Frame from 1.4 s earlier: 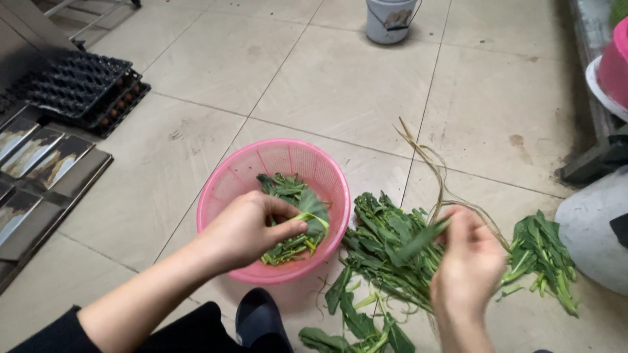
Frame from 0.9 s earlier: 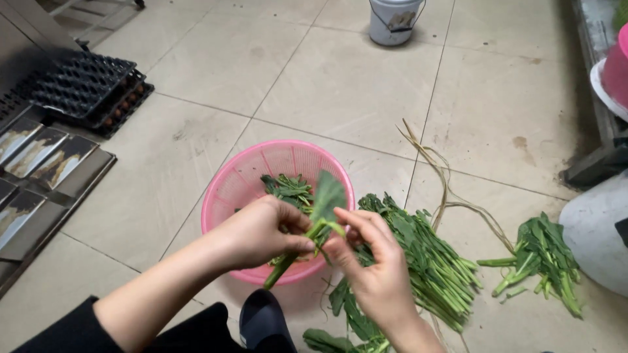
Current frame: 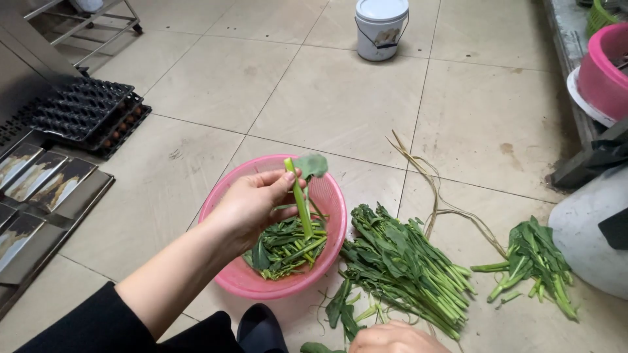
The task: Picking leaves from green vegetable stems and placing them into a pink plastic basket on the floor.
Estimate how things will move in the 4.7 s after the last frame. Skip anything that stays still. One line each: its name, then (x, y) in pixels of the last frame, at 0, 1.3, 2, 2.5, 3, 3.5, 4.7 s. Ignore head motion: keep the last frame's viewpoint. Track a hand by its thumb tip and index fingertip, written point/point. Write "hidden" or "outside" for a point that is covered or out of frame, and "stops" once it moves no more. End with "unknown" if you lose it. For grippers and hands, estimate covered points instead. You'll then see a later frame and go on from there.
green vegetable stem with broad leaf: (301, 201) (405, 245) (320, 205) (403, 252) (403, 259) (359, 235) (378, 272)
left hand: (294, 177)/(305, 180) (375, 267)/(380, 257) (312, 200)/(326, 195) (367, 258)/(383, 241) (365, 275)/(387, 253) (354, 231)/(363, 221) (370, 272)/(386, 251)
right hand: outside (404, 267)/(393, 268) (438, 322)/(439, 336) (400, 265)/(385, 259) (400, 269)/(386, 270) (398, 275)/(395, 280) (400, 270)/(384, 270)

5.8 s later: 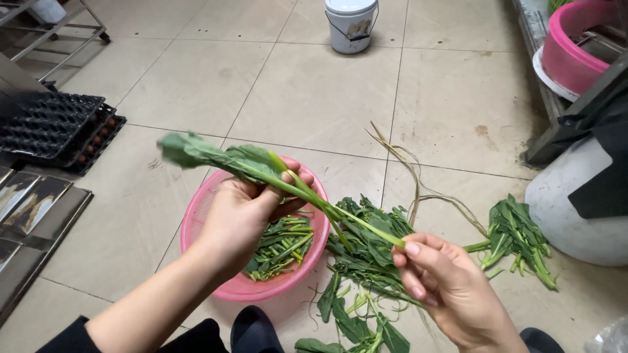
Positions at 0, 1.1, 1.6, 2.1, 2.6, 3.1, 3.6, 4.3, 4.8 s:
green vegetable stem with broad leaf: (289, 188) (381, 247) (313, 209) (318, 219) (340, 243) (349, 241) (373, 226) (374, 224) (487, 194)
left hand: (290, 179)/(299, 174) (349, 254)/(356, 244) (294, 198)/(300, 189) (314, 208)/(311, 212) (333, 236)/(329, 221) (326, 235)/(314, 235) (330, 246)/(338, 223) (341, 251)/(350, 247) (243, 208)/(238, 186)
right hand: (408, 249)/(401, 256) (360, 262)/(356, 243) (369, 296)/(366, 296) (348, 266)/(342, 248) (337, 275)/(341, 284) (343, 265)/(342, 274) (360, 259)/(350, 265) (360, 260)/(347, 261) (464, 248)/(443, 242)

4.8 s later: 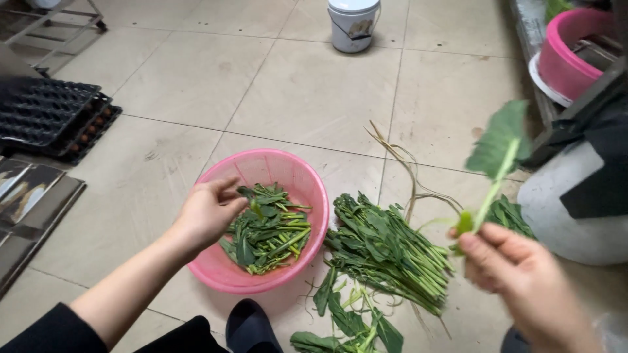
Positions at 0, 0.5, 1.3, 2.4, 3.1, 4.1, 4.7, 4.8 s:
green vegetable stem with broad leaf: (489, 191) (491, 205) stops
green vegetable stem with narrow leaf: hidden hidden hidden (352, 226) (353, 217) (341, 229) (342, 231) (343, 235)
left hand: (248, 200)/(242, 178) (346, 293)/(350, 256) (317, 292)/(326, 261) (301, 203)/(323, 198) (302, 202)/(288, 212) (320, 229)/(334, 217) (330, 183)/(335, 193) (311, 174)/(322, 175)
right hand: (467, 243)/(446, 238) (544, 232)/(563, 244) (437, 267)/(437, 282) (389, 256)/(378, 258) (392, 241)/(379, 238) (362, 250)/(355, 246) stops

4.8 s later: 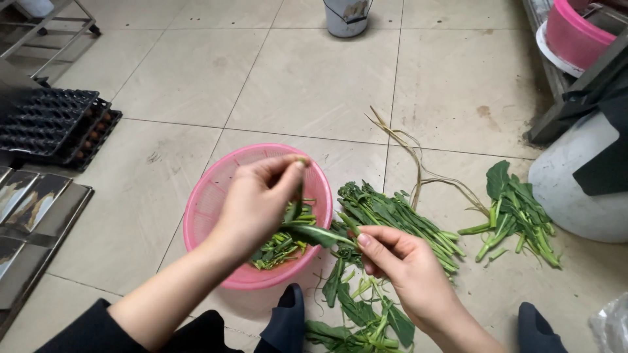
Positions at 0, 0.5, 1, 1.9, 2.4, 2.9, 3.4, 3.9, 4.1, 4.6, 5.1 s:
green vegetable stem with narrow leaf: (341, 227) (342, 233) (340, 245) (425, 174) (375, 201) (344, 208) (346, 203) (359, 231) (358, 233) (372, 243) (340, 213)
left hand: (301, 167)/(314, 166) (329, 215)/(338, 216) (330, 233)/(324, 249) (322, 276)/(335, 277) (350, 261)/(354, 248) (344, 216)/(344, 220) (345, 215)/(346, 209) (349, 234)/(349, 227) (348, 238)/(351, 230) (360, 244)/(369, 233) (323, 199)/(332, 193)
right hand: (361, 242)/(352, 234) (361, 242)/(354, 231) (355, 245)/(349, 236) (413, 205)/(418, 193) (375, 234)/(382, 224) (375, 233)/(373, 217) (364, 243)/(360, 237) (382, 237)/(373, 226) (372, 239)/(362, 234) (377, 239)/(372, 243) (397, 222)/(391, 229)

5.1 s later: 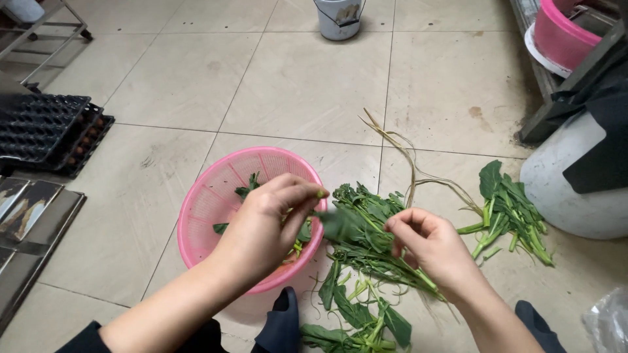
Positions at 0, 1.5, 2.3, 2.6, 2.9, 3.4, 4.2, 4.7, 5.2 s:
green vegetable stem with narrow leaf: (334, 216) (291, 215) (335, 270) (336, 278) (361, 259) (373, 256) (283, 186) (359, 218) (369, 216)
left hand: (316, 202)/(326, 196) (313, 201)/(322, 201) (335, 249)/(335, 241) (340, 261)/(342, 257) (358, 256)/(363, 251) (353, 261)/(371, 254) (289, 183)/(294, 180) (347, 227)/(343, 224) (356, 220)/(357, 224)
right hand: (391, 223)/(386, 230) (389, 242)/(390, 257) (358, 264)/(354, 265) (361, 271)/(366, 277) (371, 250)/(374, 253) (371, 263)/(373, 253) (356, 280)/(369, 287) (353, 261)/(346, 253) (367, 241)/(357, 250)

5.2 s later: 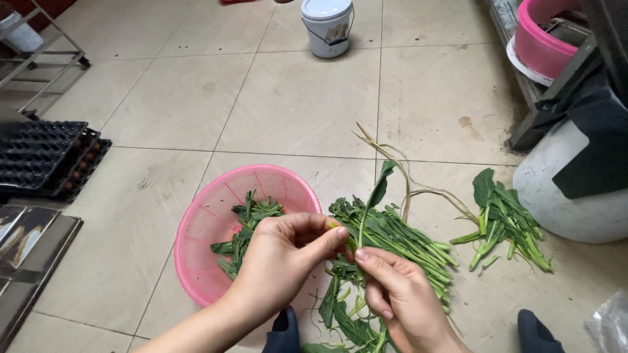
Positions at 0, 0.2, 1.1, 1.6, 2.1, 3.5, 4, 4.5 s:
green vegetable stem with narrow leaf: (360, 230) (360, 232) (362, 227) (301, 344) (339, 348) hidden hidden hidden
long leafy green vegetable stem: hidden hidden hidden hidden hidden (317, 218) (327, 241) (321, 235)
left hand: (346, 235)/(348, 239) (347, 239)/(349, 239) (335, 241)/(343, 246) (252, 223)/(232, 220) (282, 330)/(286, 287) (299, 219)/(305, 211) (308, 249)/(303, 247) (297, 230)/(311, 240)
right hand: (361, 254)/(350, 264) (362, 253)/(346, 258) (352, 262)/(349, 259) outside/(355, 322) (451, 253)/(446, 250) (369, 236)/(357, 242) (369, 244)/(359, 243) (339, 263)/(331, 260)

